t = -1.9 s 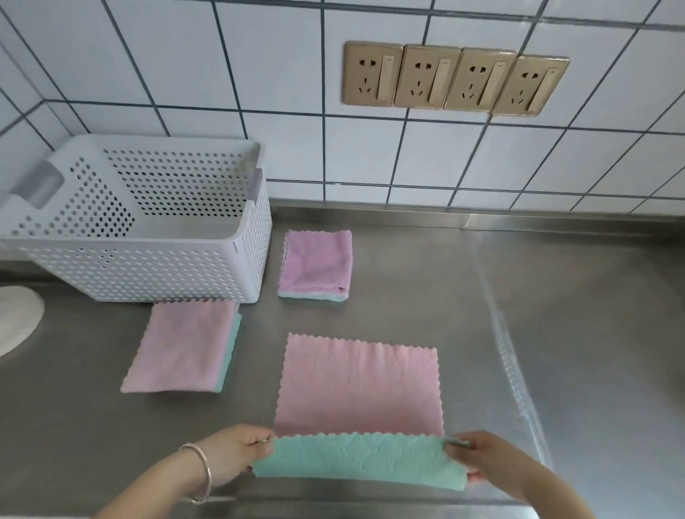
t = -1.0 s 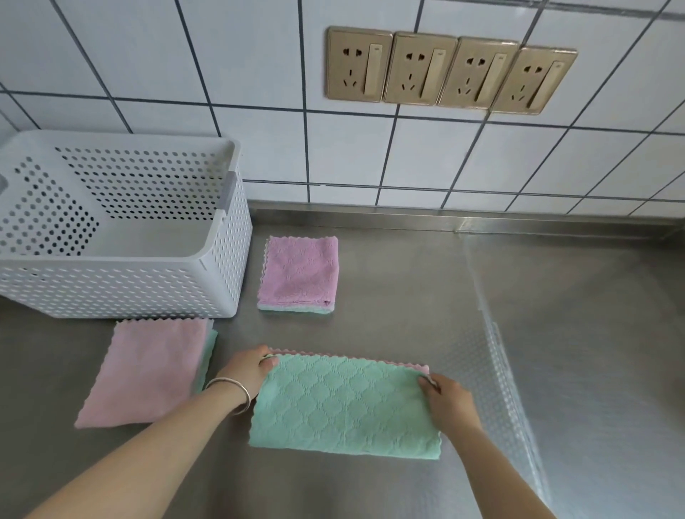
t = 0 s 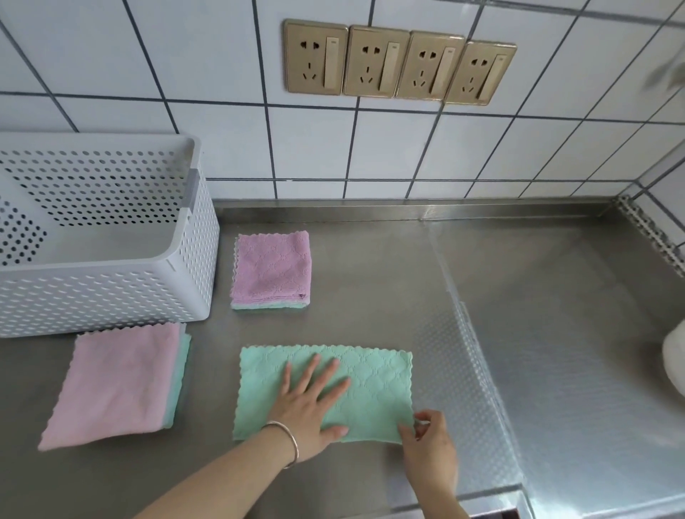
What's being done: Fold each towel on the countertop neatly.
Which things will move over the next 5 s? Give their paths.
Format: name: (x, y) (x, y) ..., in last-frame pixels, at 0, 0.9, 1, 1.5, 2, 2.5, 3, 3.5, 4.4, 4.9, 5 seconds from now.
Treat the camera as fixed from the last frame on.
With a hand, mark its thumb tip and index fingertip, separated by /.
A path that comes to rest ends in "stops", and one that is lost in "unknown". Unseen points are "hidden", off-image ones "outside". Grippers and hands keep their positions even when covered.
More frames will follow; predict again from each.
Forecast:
green and pink towel: (324, 392) (302, 391) (298, 391) (288, 382) (276, 393) (281, 391) (277, 321) (277, 270) (277, 277) (276, 296) (281, 299)
left hand: (343, 430)/(336, 390) (362, 368)/(364, 361) (349, 360)/(342, 353) (268, 358)/(261, 367) (239, 377)/(232, 374) (250, 375)/(228, 378) (242, 306)/(226, 322) (254, 264)/(240, 267) (258, 270)/(236, 277) (248, 277)/(238, 294) (252, 278)/(243, 293)
right hand: (402, 424)/(416, 420) (348, 425)/(357, 410) (333, 428)/(339, 409) (304, 450)/(289, 380) (303, 429)/(292, 368) (299, 404)/(312, 366) (298, 314)/(298, 316) (297, 261)/(305, 259) (294, 269)/(313, 261) (291, 282)/(300, 295) (297, 287)/(305, 297)

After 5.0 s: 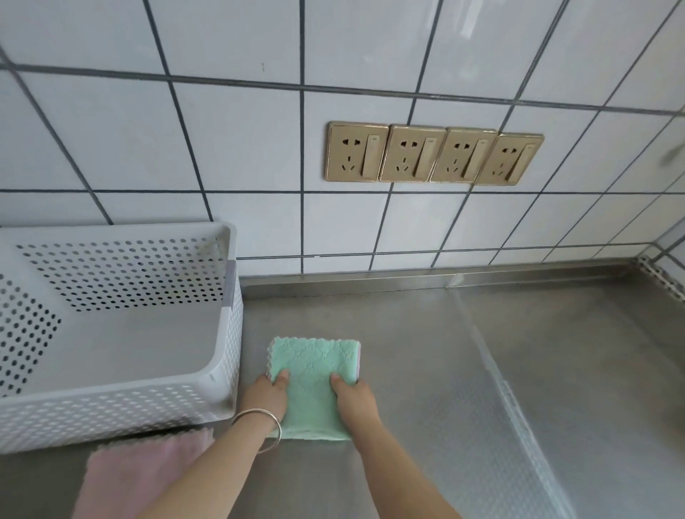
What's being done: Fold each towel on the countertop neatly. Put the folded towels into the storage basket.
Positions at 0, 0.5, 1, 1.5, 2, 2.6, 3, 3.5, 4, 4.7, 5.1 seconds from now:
green and pink towel: (312, 387) (333, 337) (6, 236) (86, 332) (97, 341) (86, 338) (81, 344) (64, 349) stops
pink folded towel stack: (134, 476) (134, 476) (134, 476) (134, 476) (134, 476) (134, 476) (134, 476) (134, 476) (168, 498) outside outside
left hand: (283, 368)/(272, 382) (277, 311)/(263, 310) outside (55, 320)/(53, 325) (55, 325)/(60, 332) (91, 348)/(83, 306) (82, 337)/(68, 323) outside (115, 498)/outside outside outside
right hand: (333, 375)/(339, 384) (365, 310)/(377, 317) (66, 213)/(98, 219) (114, 331)/(127, 334) (120, 327)/(137, 335) (64, 353)/(118, 329) (98, 344)/(115, 310) (112, 339)/(101, 328) (181, 475)/(221, 478) outside/(100, 491) (7, 252)/(44, 218)

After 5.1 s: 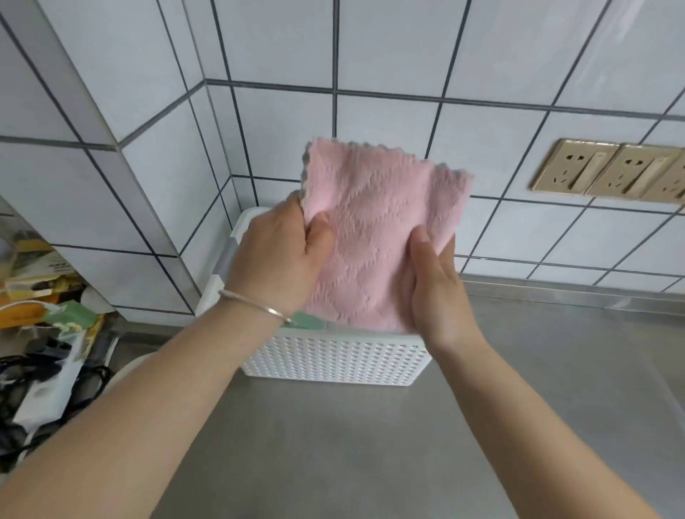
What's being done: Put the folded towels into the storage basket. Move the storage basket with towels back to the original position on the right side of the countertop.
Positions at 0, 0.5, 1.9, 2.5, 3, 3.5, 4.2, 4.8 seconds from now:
pink folded towel stack: (377, 235) (363, 279) (355, 314) (361, 313) (367, 312) stops
white perforated storage basket: (332, 332) (332, 332) (332, 332) (332, 332) (332, 332) (350, 316) (456, 474) outside
left hand: (319, 205)/(313, 225) (335, 265)/(333, 284) (352, 320)/(349, 284) (318, 326)/(309, 282) (264, 255)/(244, 234) (253, 254)/(249, 267) (374, 324)/(393, 318) unknown
right hand: (419, 226)/(419, 205) (385, 275)/(378, 279) (362, 329)/(360, 286) (331, 327)/(333, 283) (424, 249)/(438, 230) (459, 269)/(458, 282) outside unknown

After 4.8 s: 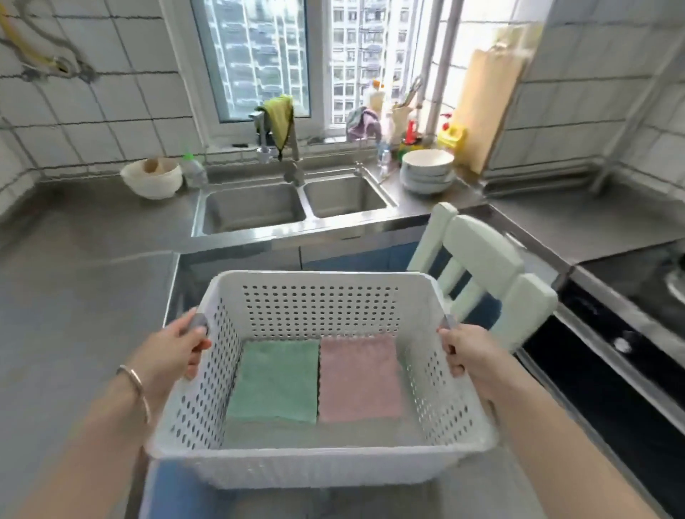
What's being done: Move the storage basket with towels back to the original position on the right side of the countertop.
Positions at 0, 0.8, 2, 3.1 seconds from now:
white perforated storage basket: (323, 380) outside (582, 212) (592, 201)
left hand: (204, 326)/(214, 309) (676, 326)/outside (540, 178)/(545, 169) (559, 174)/(551, 169)
right hand: (440, 336)/(439, 345) outside (651, 182)/(662, 182) (673, 178)/(665, 183)

